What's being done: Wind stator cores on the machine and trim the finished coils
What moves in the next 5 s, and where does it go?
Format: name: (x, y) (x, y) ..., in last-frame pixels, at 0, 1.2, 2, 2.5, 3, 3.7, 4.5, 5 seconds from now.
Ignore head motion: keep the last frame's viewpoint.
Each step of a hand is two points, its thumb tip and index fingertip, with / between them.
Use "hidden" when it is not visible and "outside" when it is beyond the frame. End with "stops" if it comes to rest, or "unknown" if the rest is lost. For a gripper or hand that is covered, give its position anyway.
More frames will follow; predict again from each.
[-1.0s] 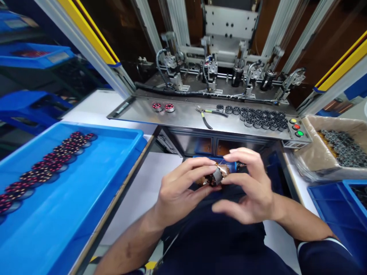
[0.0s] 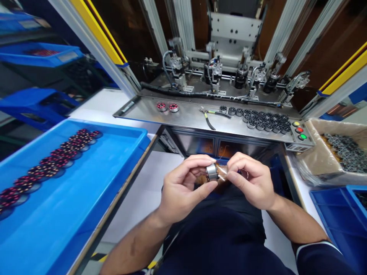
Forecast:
copper-wound stator core: (213, 173) (174, 160) (190, 157) (191, 163) (195, 163) (194, 170) (198, 174) (200, 175)
green and black cutting pliers: (209, 115) (208, 118) (229, 193) (215, 188) (217, 186) (217, 190) (219, 189) (221, 186)
left hand: (217, 184)/(213, 164) (175, 164)/(173, 153) (196, 164)/(189, 149) (196, 173)/(189, 156) (201, 172)/(195, 156) (196, 175)/(194, 165) (201, 180)/(199, 170) (202, 183)/(201, 173)
right hand: (225, 174)/(230, 182) (211, 123)/(211, 118) (228, 203)/(223, 192) (217, 200)/(208, 174) (221, 196)/(210, 178) (223, 202)/(210, 176) (224, 204)/(211, 176) (224, 198)/(212, 175)

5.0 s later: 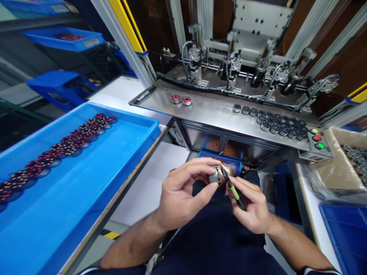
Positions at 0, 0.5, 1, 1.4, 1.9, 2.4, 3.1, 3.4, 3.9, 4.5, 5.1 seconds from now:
copper-wound stator core: (214, 176) (213, 172) (214, 172) (213, 174) (212, 175) (214, 174) (188, 171) (189, 171) (101, 172) (52, 161) hidden
green and black cutting pliers: (233, 189) (246, 192) (240, 201) (237, 199) (237, 200) (243, 191) (246, 189) (243, 191) (224, 123) (206, 106) (205, 107)
left hand: (215, 185)/(217, 175) (212, 180)/(213, 167) (210, 181)/(215, 173) (208, 180)/(209, 174) (208, 180)/(209, 173) (210, 181)/(210, 174) (176, 178)/(193, 146) (180, 180)/(192, 145) (108, 175)/(97, 162) (57, 151)/(48, 151) (106, 136)/(97, 129)
right hand: (233, 201)/(225, 177) (247, 209)/(239, 180) (248, 230)/(238, 189) (244, 227)/(236, 187) (241, 226)/(229, 188) (243, 213)/(235, 178) (246, 209)/(240, 184) (245, 211)/(238, 186) (219, 133)/(218, 115) (204, 110)/(208, 106) (204, 111)/(207, 107)

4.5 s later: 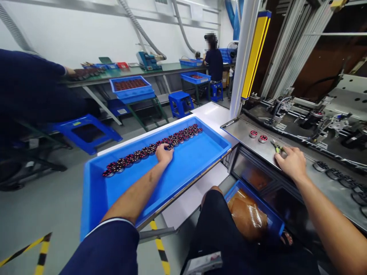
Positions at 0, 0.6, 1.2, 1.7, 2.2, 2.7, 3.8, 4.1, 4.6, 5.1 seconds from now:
green and black cutting pliers: (279, 150) (278, 150) (279, 150) (287, 156) stops
red-wound stator core: (253, 134) (253, 134) (253, 134) (263, 176) (315, 262) (302, 254) (309, 262) (323, 273) (316, 262) (307, 260)
left hand: (173, 143)/(169, 141) (198, 144)/(195, 138) (258, 129)/(256, 127) (269, 189)/(258, 166) outside/(335, 252) outside/(335, 247) outside/(319, 230) outside/(337, 249) outside/(338, 262) outside/(333, 260)
right hand: (277, 154)/(281, 150) (277, 154)/(279, 150) (275, 154)/(280, 153) (288, 162)/(283, 163) outside outside outside outside outside outside

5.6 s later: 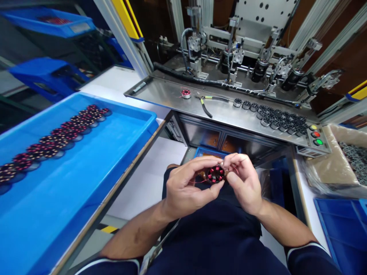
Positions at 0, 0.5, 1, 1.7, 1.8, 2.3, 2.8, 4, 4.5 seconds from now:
red-wound stator core: (216, 174) (212, 170) (216, 175) (216, 177) (217, 177) (221, 181) (225, 177) (226, 163) (227, 176)
left hand: (219, 183)/(219, 164) (220, 180)/(218, 160) (223, 185)/(224, 164) (221, 185)/(222, 164) (222, 186)/(221, 163) (230, 195)/(231, 172) (234, 194)/(232, 166) (211, 184)/(221, 167) (219, 178)/(229, 177)
right hand: (227, 173)/(229, 167) (224, 177)/(225, 173) (230, 177)/(230, 182) (230, 185)/(228, 187) (230, 189)/(226, 190) (228, 199)/(226, 184) (236, 187)/(236, 186) (239, 164)/(237, 171) (239, 178)/(234, 178)

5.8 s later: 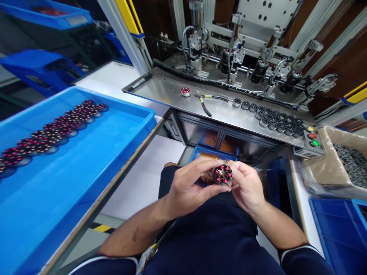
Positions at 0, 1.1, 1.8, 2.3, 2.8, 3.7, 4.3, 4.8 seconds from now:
red-wound stator core: (222, 174) (229, 182) (228, 175) (217, 192) (202, 192) (210, 182) (219, 186) (223, 168)
left hand: (228, 192)/(226, 163) (230, 184)/(234, 182) (229, 193)/(228, 170) (195, 180)/(220, 216) (164, 191)/(194, 163) (206, 153)/(228, 199) (190, 154)/(228, 161) (212, 183)/(202, 147)
right hand: (229, 167)/(230, 180) (242, 184)/(239, 184) (241, 180)/(237, 182) (233, 189)/(226, 187) (225, 181)/(219, 184) (227, 182)/(224, 187) (233, 173)/(234, 182) (241, 159)/(246, 170)

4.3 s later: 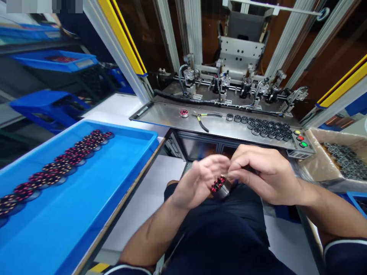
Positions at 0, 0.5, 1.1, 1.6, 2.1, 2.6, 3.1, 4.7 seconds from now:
red-wound stator core: (220, 186) (221, 173) (222, 169) (220, 169) (217, 162) (229, 176) (224, 173) (209, 175)
left hand: (196, 165)/(225, 167) (214, 185)/(204, 159) (223, 185)/(217, 163) (223, 183)/(217, 166) (217, 175)/(213, 160) (224, 192)/(217, 150) (228, 180)/(231, 164) (216, 188)/(211, 165)
right hand: (229, 174)/(230, 181) (233, 164)/(238, 171) (236, 164)/(238, 173) (235, 160)/(237, 168) (226, 174)/(222, 182) (226, 191)/(226, 171) (246, 180)/(240, 169) (217, 180)/(219, 181)

